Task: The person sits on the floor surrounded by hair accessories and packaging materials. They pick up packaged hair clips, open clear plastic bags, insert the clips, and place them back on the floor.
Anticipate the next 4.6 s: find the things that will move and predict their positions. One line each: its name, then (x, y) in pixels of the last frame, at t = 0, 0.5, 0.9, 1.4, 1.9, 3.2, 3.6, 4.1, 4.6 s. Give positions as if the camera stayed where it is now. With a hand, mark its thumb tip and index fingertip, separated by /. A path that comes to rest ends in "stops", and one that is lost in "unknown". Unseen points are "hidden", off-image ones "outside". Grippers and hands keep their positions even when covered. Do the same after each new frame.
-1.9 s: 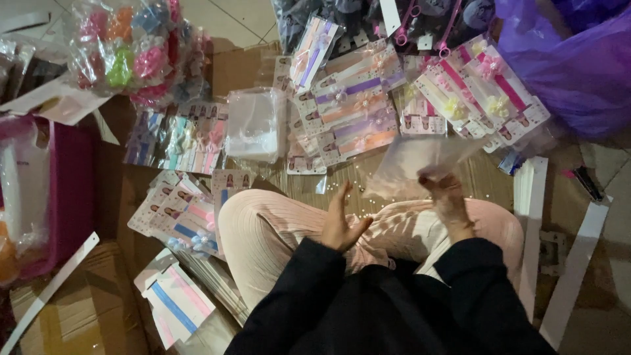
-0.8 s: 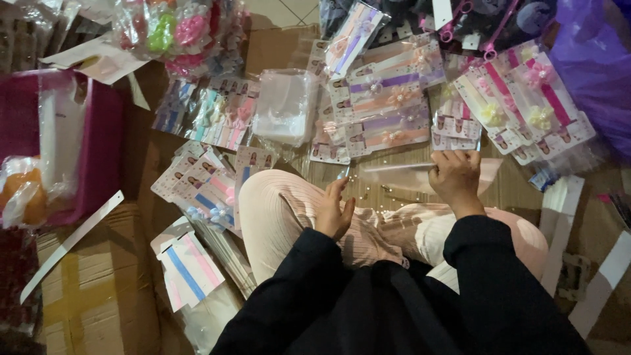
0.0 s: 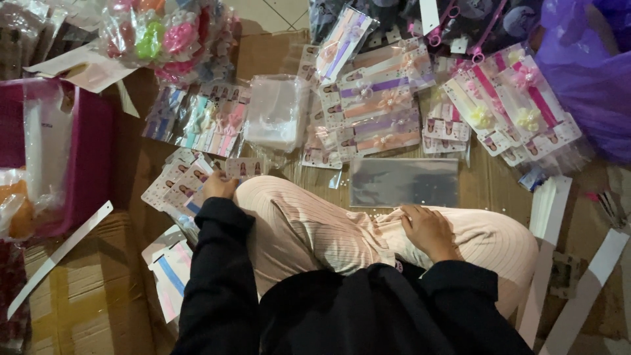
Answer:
card pair with blue and pink flower headbands: (243, 176) (206, 141) (395, 202) (467, 184) (462, 178) (391, 238) (524, 180) (494, 160) (495, 167)
single clear plastic bag: hidden hidden hidden (397, 182) (392, 182) (395, 189) (392, 195) (380, 211) (381, 212)
left hand: (238, 177)/(228, 173) (180, 156)/(168, 153) (384, 183)/(376, 185) (365, 193)/(346, 179) (356, 185)/(350, 185) (378, 183)/(379, 187) (366, 196)/(373, 198) (381, 217)/(389, 213) (380, 215)/(386, 211)
right hand: (403, 217)/(402, 210) (402, 212)/(400, 205) (410, 218)/(408, 200) (468, 204)/(468, 197) (463, 199)/(465, 191) (395, 239)/(393, 228) (512, 203)/(530, 170) (484, 186)/(491, 176) (484, 193)/(490, 209)

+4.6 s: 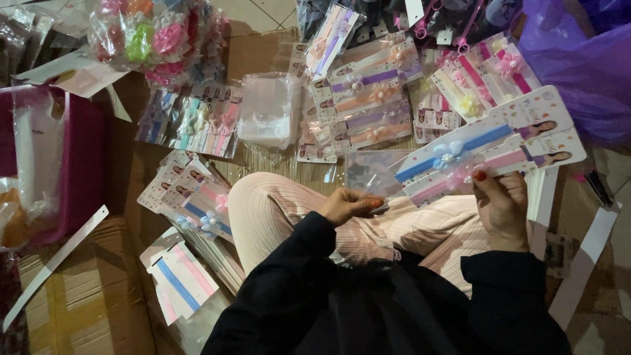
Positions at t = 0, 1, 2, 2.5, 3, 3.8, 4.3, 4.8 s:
card pair with blue and pink flower headbands: (485, 150) (452, 163) (421, 176) (492, 135) (419, 184) (390, 180) (393, 181) (398, 184)
single clear plastic bag: (377, 202) (375, 229) (381, 236) (367, 236) (381, 231) (381, 241) stops
left hand: (377, 205)/(382, 201) (387, 209)/(389, 204) (393, 203)/(386, 206) (373, 206)/(370, 189) (400, 195)/(388, 181) (365, 175)/(376, 187) (370, 175)/(373, 186) (373, 176)/(374, 188)
right hand: (476, 176)/(483, 191) (447, 176)/(448, 173) (453, 160)/(462, 140) (526, 145)/(554, 131) (439, 165)/(444, 152) (374, 215)/(382, 197) (374, 224)/(383, 214) (378, 225)/(388, 219)

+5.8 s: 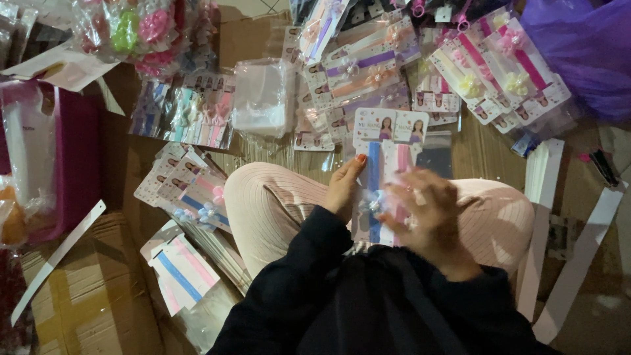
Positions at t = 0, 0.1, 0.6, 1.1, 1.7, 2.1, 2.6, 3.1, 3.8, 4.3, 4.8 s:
card pair with blue and pink flower headbands: (386, 177) (383, 179) (392, 181) (398, 158) (401, 161) (401, 155) (394, 162) (395, 163) (405, 183) (440, 170) (447, 175)
single clear plastic bag: (375, 237) (373, 238) (379, 240) (387, 227) (386, 229) (386, 227) (383, 230) (383, 230) (382, 234) (382, 207) (382, 207)
left hand: (367, 154)/(372, 157) (363, 154)/(370, 154) (370, 159)/(379, 159) (396, 205)/(384, 179) (388, 217)/(383, 184) (392, 208)/(385, 194) (388, 211)/(383, 204) (391, 212)/(383, 206) (383, 234)/(383, 217) (357, 177)/(347, 169) (361, 173)/(340, 177)
right hand: (382, 211)/(390, 189) (406, 197)/(414, 173) (404, 197)/(418, 178) (406, 210)/(410, 186) (405, 203)/(408, 198) (400, 199)/(403, 192) (397, 205)/(403, 200) (397, 207)/(402, 200) (415, 198)/(421, 181) (442, 188)/(450, 176) (451, 190)/(459, 182)

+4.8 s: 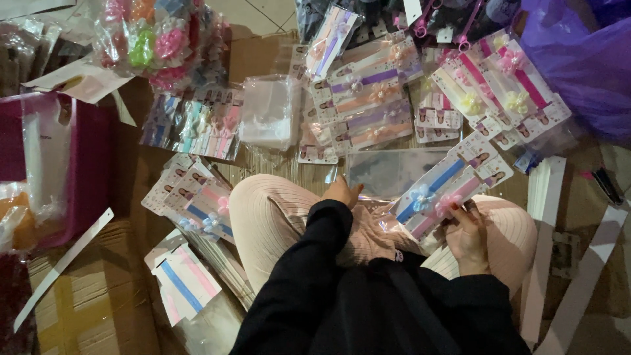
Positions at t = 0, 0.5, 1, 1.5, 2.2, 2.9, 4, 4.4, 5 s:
card pair with blue and pink flower headbands: (449, 187) (450, 187) (445, 189) (545, 160) (493, 153) (457, 166) (418, 201) (450, 182) (444, 179)
single clear plastic bag: (380, 217) (379, 206) (387, 186) (393, 187) (390, 224) (388, 234) (389, 234) (395, 243) (394, 240)
left hand: (364, 184)/(343, 187) (367, 181)/(362, 185) (364, 171)/(370, 159) (370, 189)/(376, 186) (388, 208)/(395, 201) (395, 204)/(400, 205) (404, 195)/(411, 177) (401, 217)/(406, 210) (397, 215)/(404, 208)
right hand: (453, 202)/(461, 195) (453, 204)/(460, 196) (448, 204)/(454, 197) (536, 189)/(561, 166) (473, 191)/(493, 157) (488, 181)/(531, 133) (471, 166)/(472, 155) (514, 147)/(519, 139) (449, 196)/(451, 192)

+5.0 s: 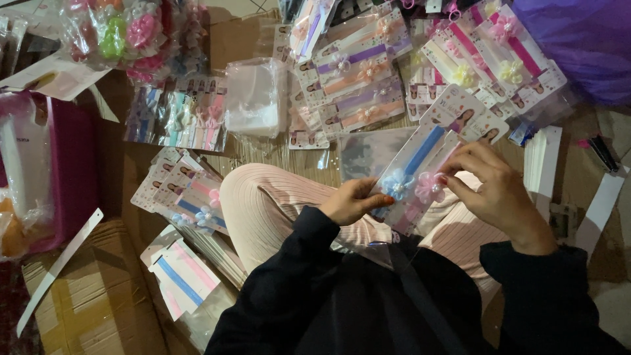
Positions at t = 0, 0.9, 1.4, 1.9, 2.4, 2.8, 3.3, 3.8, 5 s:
card pair with blue and pink flower headbands: (436, 161) (429, 166) (435, 166) (432, 164) (438, 171) (438, 168) (442, 171) (430, 171) (387, 207)
single clear plastic bag: (386, 227) (384, 230) (388, 230) (386, 229) (384, 238) (392, 230) (397, 229) (398, 217) (380, 216)
left hand: (390, 200)/(397, 193) (385, 205)/(392, 199) (389, 204)/(396, 196) (384, 203)/(390, 196) (388, 211)/(397, 207) (386, 201)/(396, 193) (396, 206)/(410, 190) (396, 195)/(406, 177) (398, 158)/(409, 161)
right hand: (441, 179)/(443, 175) (455, 166)/(456, 163) (464, 167)/(463, 162) (486, 156)/(500, 130) (477, 146)/(473, 143) (477, 148)/(496, 120) (498, 136)/(495, 128) (488, 140)/(482, 136) (441, 180)/(435, 171)

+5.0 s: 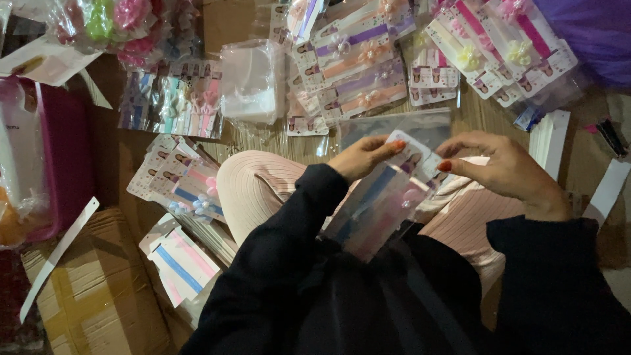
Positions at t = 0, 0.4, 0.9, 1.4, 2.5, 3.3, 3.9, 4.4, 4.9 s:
card pair with blue and pink flower headbands: (386, 195) (396, 186) (393, 183) (367, 147) (390, 204) (355, 189) (248, 119) stops
single clear plastic bag: (380, 205) (389, 194) (389, 190) (370, 155) (391, 206) (355, 189) (250, 119) stops
left hand: (398, 145)/(410, 148) (412, 126)/(424, 134) (407, 119)/(423, 123) (309, 88)/(326, 80) (368, 162)/(373, 150) (326, 153)/(327, 142) (166, 123)/(136, 126) (194, 204)/(173, 216) (195, 200)/(189, 204)
right hand: (443, 168)/(437, 158) (452, 158)/(441, 145) (454, 156)/(446, 126) (411, 193)/(410, 181) (411, 157)/(410, 149) (398, 169)/(400, 139) (439, 166)/(437, 155) (386, 164)/(387, 148) (385, 168)/(385, 158)

